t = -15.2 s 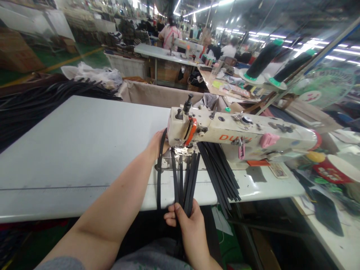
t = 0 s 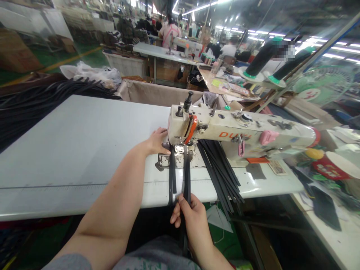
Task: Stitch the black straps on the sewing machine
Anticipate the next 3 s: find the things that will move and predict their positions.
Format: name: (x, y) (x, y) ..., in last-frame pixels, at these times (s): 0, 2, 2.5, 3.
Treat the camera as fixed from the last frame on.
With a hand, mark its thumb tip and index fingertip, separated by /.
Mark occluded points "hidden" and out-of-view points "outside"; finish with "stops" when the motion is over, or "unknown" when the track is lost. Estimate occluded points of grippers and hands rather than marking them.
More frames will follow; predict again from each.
bunch of black straps: (187, 187) (186, 193) stops
black strap: (174, 167) (167, 159) (164, 161) (161, 162)
right hand: (178, 190)/(178, 202) (183, 202)/(180, 207) (183, 209)/(181, 209) (179, 202)/(181, 206)

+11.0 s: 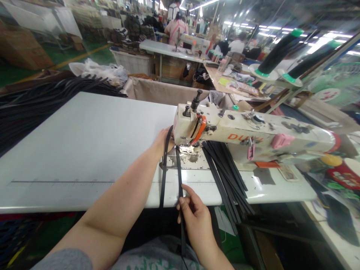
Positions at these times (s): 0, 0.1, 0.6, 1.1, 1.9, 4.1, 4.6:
pile of black straps: (226, 177) (226, 177) (226, 177) (224, 165) (224, 159) (220, 156) hidden
black strap: (164, 167) (164, 166) (163, 165) (165, 174) (170, 189) (166, 185) hidden
black strap: (180, 184) (180, 184) (180, 183) (176, 168) (172, 149) (160, 143) hidden
left hand: (174, 141)/(179, 137) (174, 141)/(179, 137) (174, 151)/(177, 133) unknown
right hand: (179, 193)/(179, 185) (179, 193)/(179, 185) (180, 197)/(182, 188) (218, 178)/(238, 168) (223, 167)/(230, 166) (223, 170)/(232, 163) unknown

